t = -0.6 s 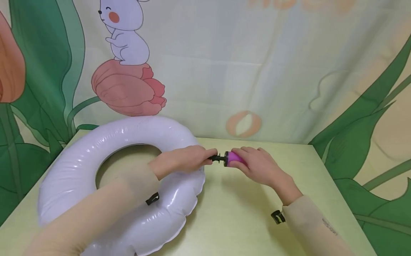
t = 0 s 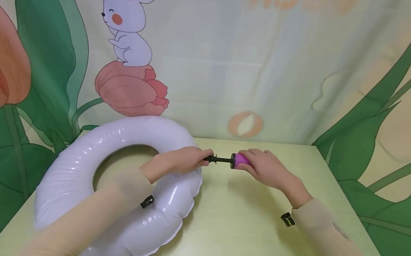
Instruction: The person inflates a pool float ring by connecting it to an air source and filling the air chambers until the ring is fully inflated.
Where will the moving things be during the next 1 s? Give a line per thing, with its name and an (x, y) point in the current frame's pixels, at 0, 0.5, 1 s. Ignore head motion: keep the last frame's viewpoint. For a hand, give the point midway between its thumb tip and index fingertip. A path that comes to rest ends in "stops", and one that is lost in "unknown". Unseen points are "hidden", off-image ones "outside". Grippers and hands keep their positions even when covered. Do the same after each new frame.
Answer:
white inflatable pool ring: (119, 185) (106, 184) (111, 182)

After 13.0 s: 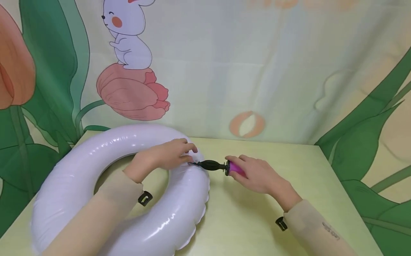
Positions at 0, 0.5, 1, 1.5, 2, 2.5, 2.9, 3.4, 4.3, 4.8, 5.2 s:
white inflatable pool ring: (123, 191) (122, 191) (127, 189) (129, 188) (129, 189) (129, 189) (129, 189) (128, 190) (130, 188) (131, 187) (133, 187)
pink and black hand pump: (234, 169) (232, 175) (246, 178) (257, 181) (260, 180) (263, 181) (263, 187) stops
left hand: (192, 154) (189, 160) (189, 162) (195, 158) (192, 162) (191, 164) (191, 162) (190, 160) (190, 163) stops

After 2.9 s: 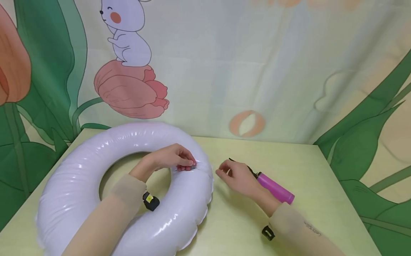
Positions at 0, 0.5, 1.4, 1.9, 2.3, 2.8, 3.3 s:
white inflatable pool ring: (127, 188) (127, 189) (128, 187) (129, 187) (131, 186) (144, 191) (143, 191)
left hand: (190, 161) (189, 159) (189, 162) (190, 162) (192, 162) (154, 148) (98, 146)
right hand: (214, 164) (200, 162) (195, 161) (196, 160) (199, 161) (205, 164) (211, 166)

